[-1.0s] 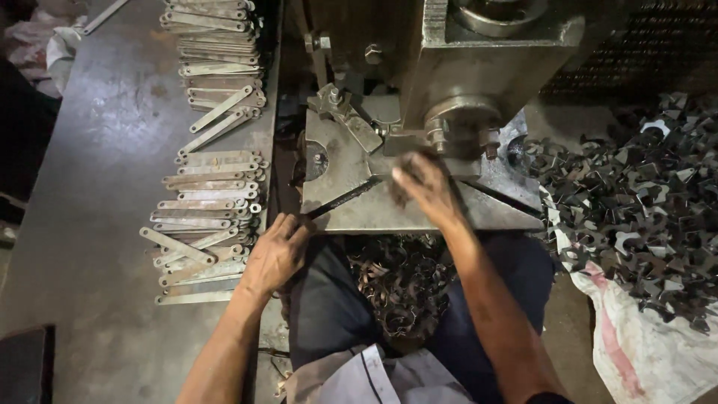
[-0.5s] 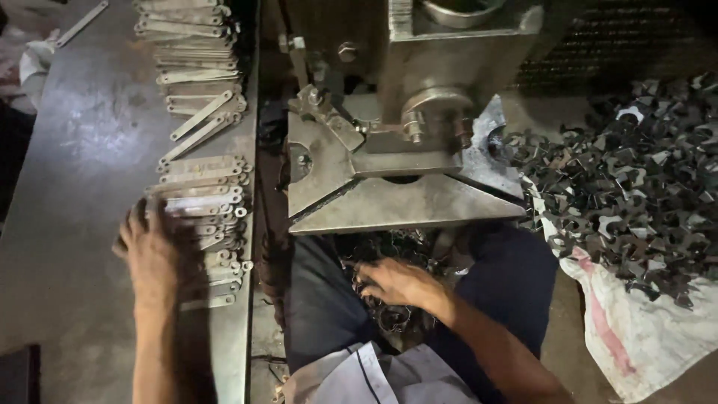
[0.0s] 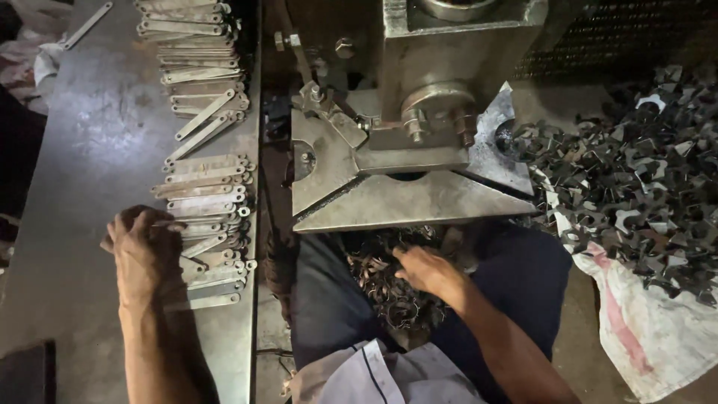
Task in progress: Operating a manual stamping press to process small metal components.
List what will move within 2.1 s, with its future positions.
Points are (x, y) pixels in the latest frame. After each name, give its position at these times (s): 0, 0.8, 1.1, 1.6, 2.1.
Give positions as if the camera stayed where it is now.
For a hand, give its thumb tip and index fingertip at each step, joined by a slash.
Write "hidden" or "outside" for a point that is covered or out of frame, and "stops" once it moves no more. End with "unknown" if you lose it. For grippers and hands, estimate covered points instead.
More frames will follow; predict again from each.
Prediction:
flat metal strip with end holes: (197, 220) (174, 215) (166, 224) (379, 217) (396, 227)
left hand: (171, 231)/(162, 213) (137, 226)/(136, 221) (113, 235)/(123, 224) (342, 195)/(346, 181) (373, 198)/(372, 195)
right hand: (397, 274)/(396, 251) (402, 270)/(402, 247) (402, 271)/(401, 247) (408, 170)/(426, 153) (412, 189)/(407, 185)

